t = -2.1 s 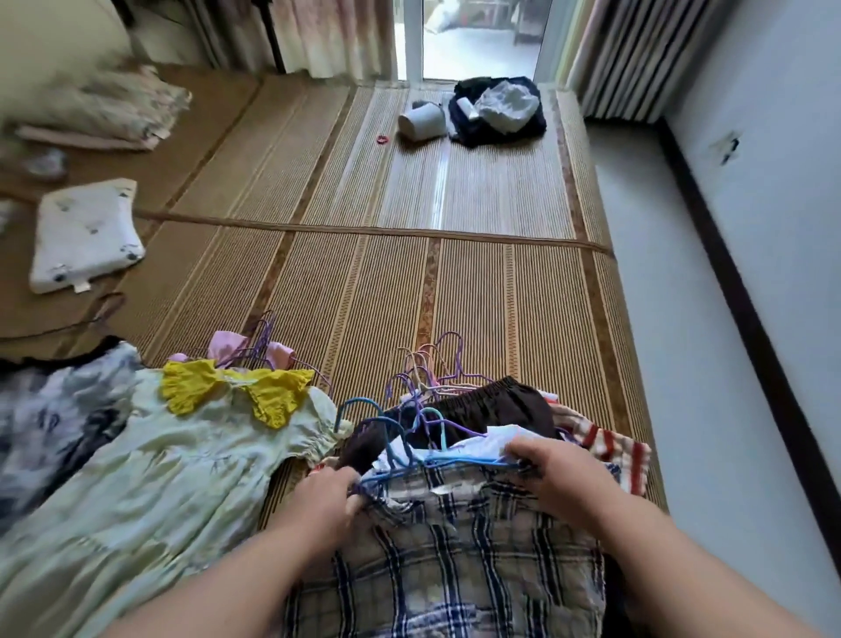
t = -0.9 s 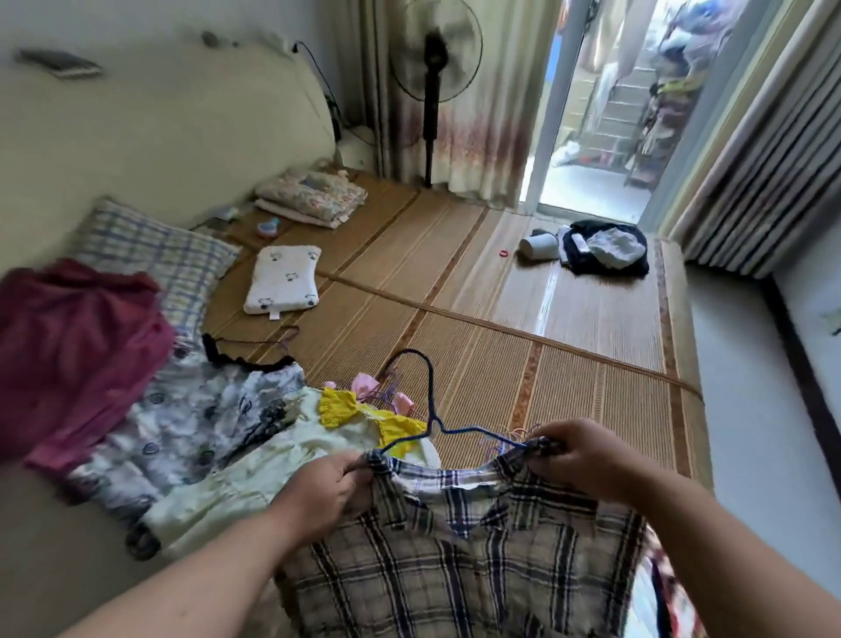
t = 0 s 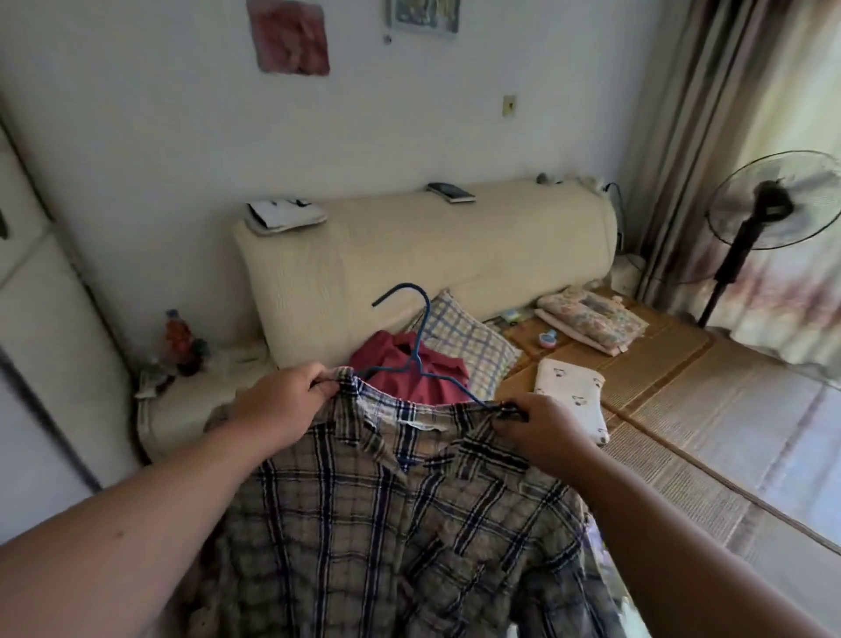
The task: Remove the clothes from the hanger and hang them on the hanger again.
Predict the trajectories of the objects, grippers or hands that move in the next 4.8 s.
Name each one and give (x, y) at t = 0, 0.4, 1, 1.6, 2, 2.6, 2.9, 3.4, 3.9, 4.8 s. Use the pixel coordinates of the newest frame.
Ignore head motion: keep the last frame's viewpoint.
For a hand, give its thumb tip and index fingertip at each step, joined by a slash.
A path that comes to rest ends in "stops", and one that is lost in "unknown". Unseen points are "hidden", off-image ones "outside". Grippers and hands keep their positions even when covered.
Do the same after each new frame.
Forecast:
beige plaid shirt on blue hanger: (401, 526) (357, 426) (397, 395) (413, 438) (467, 527) stops
left hand: (336, 379)/(332, 386) (330, 293)/(320, 302) (380, 282)/(375, 286) (407, 327)/(402, 331) (447, 323)/(453, 323) (510, 403)/(539, 407) (545, 567)/(594, 581) outside outside outside
right hand: (491, 423)/(496, 428) (428, 330)/(426, 327) (438, 316)/(436, 313) (442, 347)/(447, 345) (460, 337)/(476, 328) (519, 433)/(555, 435) outside outside outside outside

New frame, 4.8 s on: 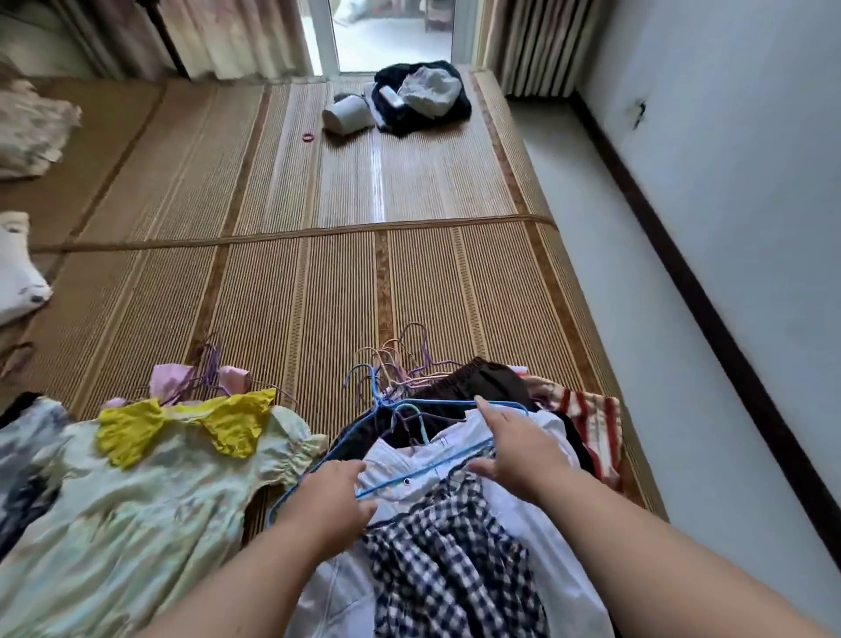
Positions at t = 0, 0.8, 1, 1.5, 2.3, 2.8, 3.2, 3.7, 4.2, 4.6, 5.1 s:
black-and-white gingham dress on blue hanger: (449, 566) (450, 575) (444, 630) outside (66, 579) (194, 505) (203, 519) (155, 506) stops
white black-buttoned jacket on purple hanger: (526, 553) (526, 553) (526, 553) (526, 553) (526, 553) (526, 553) (526, 553) (526, 553) (463, 499) (480, 546) outside
left hand: (376, 491)/(363, 451) (320, 463)/(307, 413) (260, 483)/(277, 466) unknown
right hand: (465, 457)/(477, 393) (520, 418)/(510, 425) (549, 435)/(538, 451) (243, 575)/(240, 586) (134, 396)/(142, 400) (236, 395)/(245, 384) (245, 453)/(265, 425) (470, 472)/(483, 437) (487, 427)/(474, 420) (507, 461)/(502, 460) outside

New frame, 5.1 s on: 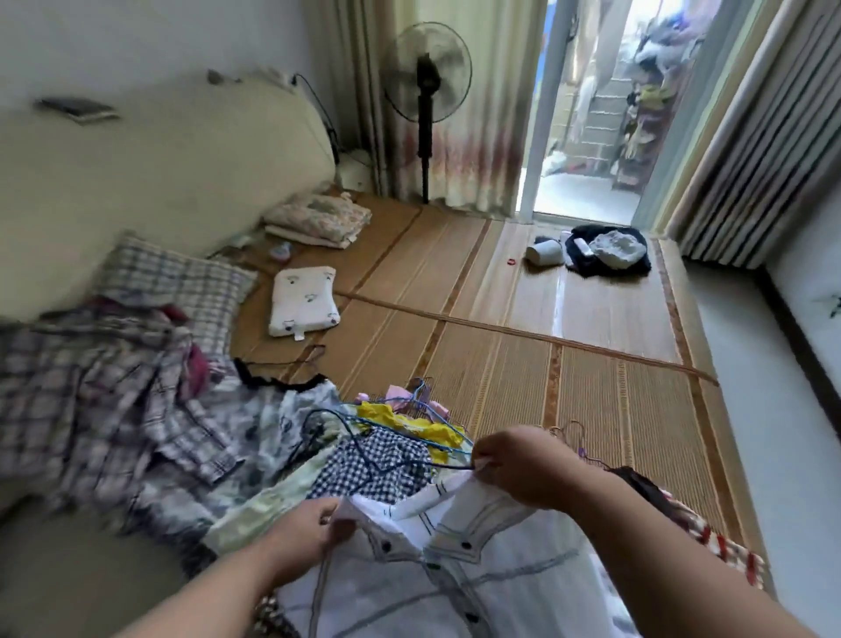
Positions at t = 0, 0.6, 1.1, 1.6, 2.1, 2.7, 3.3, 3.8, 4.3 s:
white black-buttoned jacket on purple hanger: (453, 579) outside outside outside (115, 368) (168, 382) stops
left hand: (368, 518)/(362, 530) outside outside outside (60, 279)/(70, 282) (111, 296)/(120, 288) (156, 333)/(190, 317) (200, 537)/(266, 508) (458, 551)/(491, 531)
right hand: (479, 462)/(473, 460) outside outside outside (120, 295)/(130, 297) (138, 297)/(155, 283) (168, 362)/(200, 342) outside/(263, 622) (488, 628)/(530, 606)

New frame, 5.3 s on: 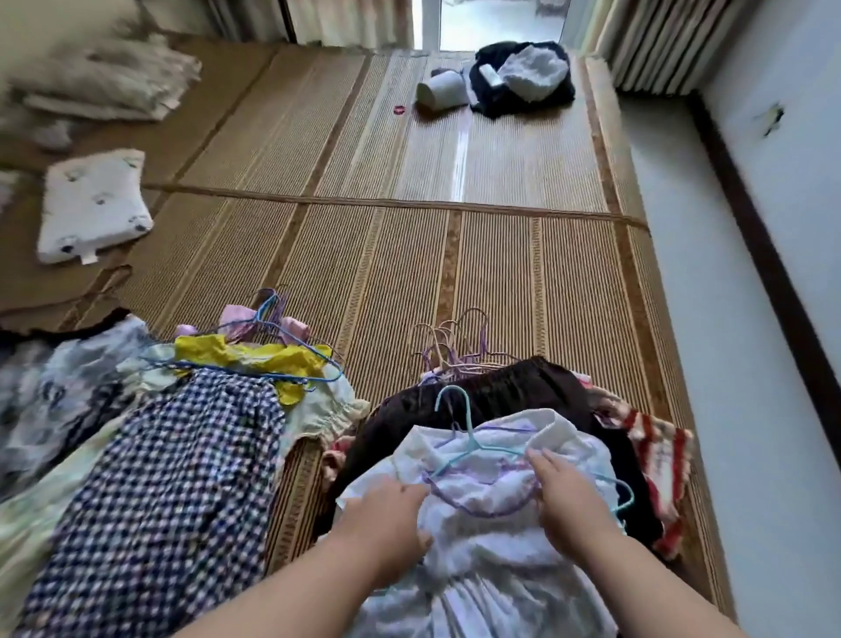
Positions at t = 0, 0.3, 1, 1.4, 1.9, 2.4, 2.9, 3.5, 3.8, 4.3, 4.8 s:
floral dress with purple bow on teal hanger: (480, 559) (492, 570) (425, 606) outside outside (190, 441) (234, 442) (211, 447) stops
white collared blouse on purple hanger: (552, 441) (552, 441) (552, 441) (552, 441) (552, 441) (552, 441) (552, 441) (491, 542) (478, 541) (452, 537) (133, 598)
left hand: (427, 529)/(428, 481) (435, 508)/(421, 458) (291, 475)/(294, 501) outside outside (115, 329)/(137, 332) (215, 339)/(222, 315) (442, 477)/(437, 425) (411, 477)/(398, 458) (344, 487)/(358, 458) outside
right hand: (538, 484)/(525, 443) (552, 499)/(534, 476) (531, 478)/(537, 482) (206, 590)/(228, 589) outside (236, 354)/(235, 351) (287, 366)/(306, 341) (553, 478)/(559, 435) (550, 450)/(552, 403) (521, 472)/(530, 478) outside

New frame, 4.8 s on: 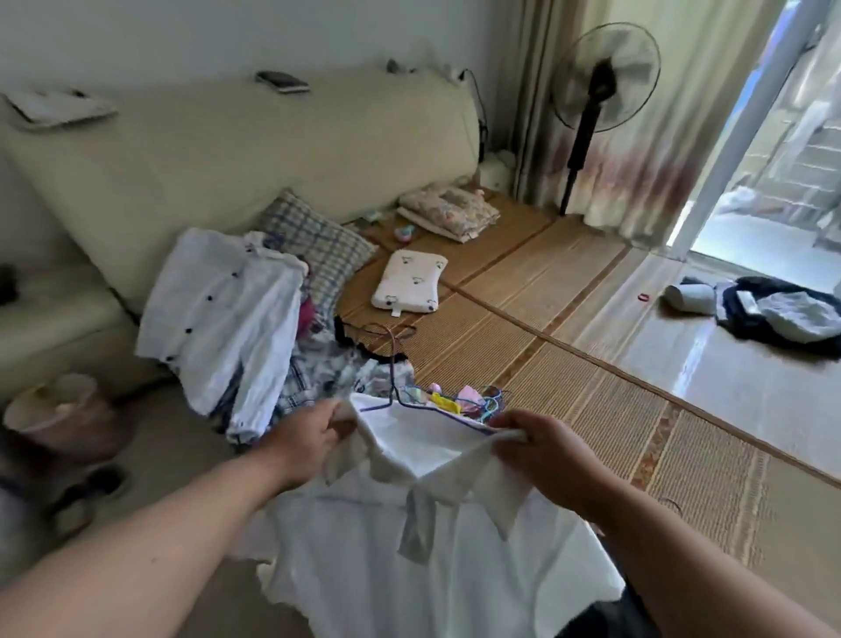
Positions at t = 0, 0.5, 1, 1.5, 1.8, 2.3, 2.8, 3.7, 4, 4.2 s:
white collared blouse on purple hanger: (420, 546) (268, 375) (313, 395) (342, 422) (318, 398) stops
dark brown skirt on metal hanger: (676, 587) (676, 587) (676, 587) (676, 587) (676, 587) (676, 587) (676, 587) outside outside outside
left hand: (346, 426)/(348, 426) (230, 246)/(224, 250) (307, 284)/(306, 287) (349, 317)/(354, 305) (383, 348)/(395, 329) (524, 540)/(548, 509) (591, 602)/(602, 558) (638, 593)/(614, 584) (635, 581)/(647, 573) (616, 557)/(651, 556)
right hand: (497, 448)/(486, 439) (316, 282)/(304, 267) (357, 317)/(355, 312) (387, 342)/(406, 332) (391, 353)/(407, 334) (564, 555)/(575, 533) outside outside/(714, 623) (724, 587)/(732, 545) (745, 591)/(745, 605)

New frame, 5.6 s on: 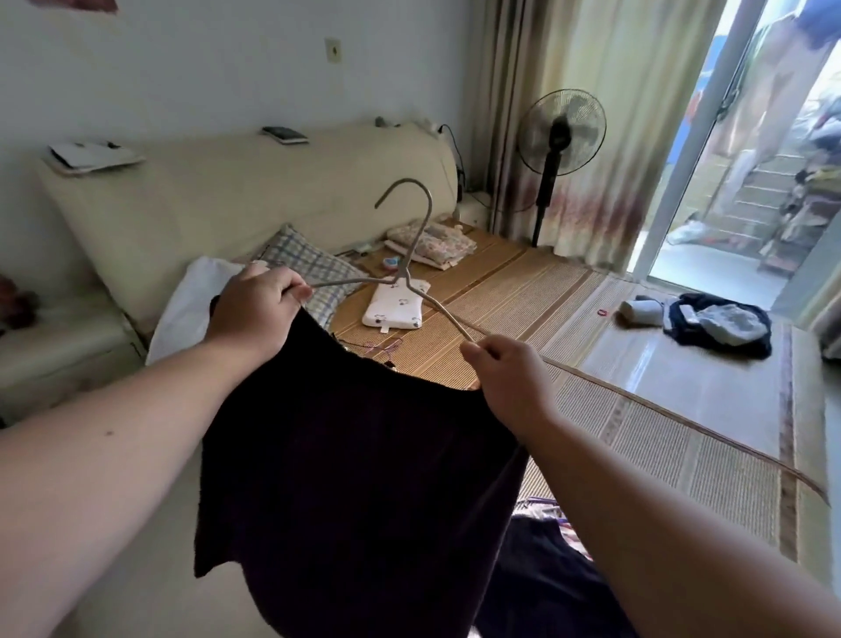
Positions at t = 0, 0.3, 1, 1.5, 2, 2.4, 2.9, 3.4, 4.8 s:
dark brown skirt on metal hanger: (361, 487) (368, 397) (435, 438) (422, 439) (356, 476) stops
black top on purple hanger: (545, 585) (545, 585) (545, 585) (545, 585) (545, 585) outside outside (621, 549) (258, 386)
left hand: (304, 286)/(300, 290) (361, 284)/(359, 288) (425, 379)/(425, 379) (478, 449)/(483, 434) (562, 538)/(562, 506) (546, 530)/(555, 518) (556, 530)/(563, 518) (546, 430)/(538, 437) (238, 286)/(235, 288)
right hand: (460, 342)/(469, 365) (457, 327)/(461, 345) (487, 412)/(487, 419) (516, 471)/(528, 455) (642, 607)/(658, 588) (642, 565)/(648, 546) (676, 577)/(671, 569) (729, 489)/(727, 483) (302, 335)/(300, 332)

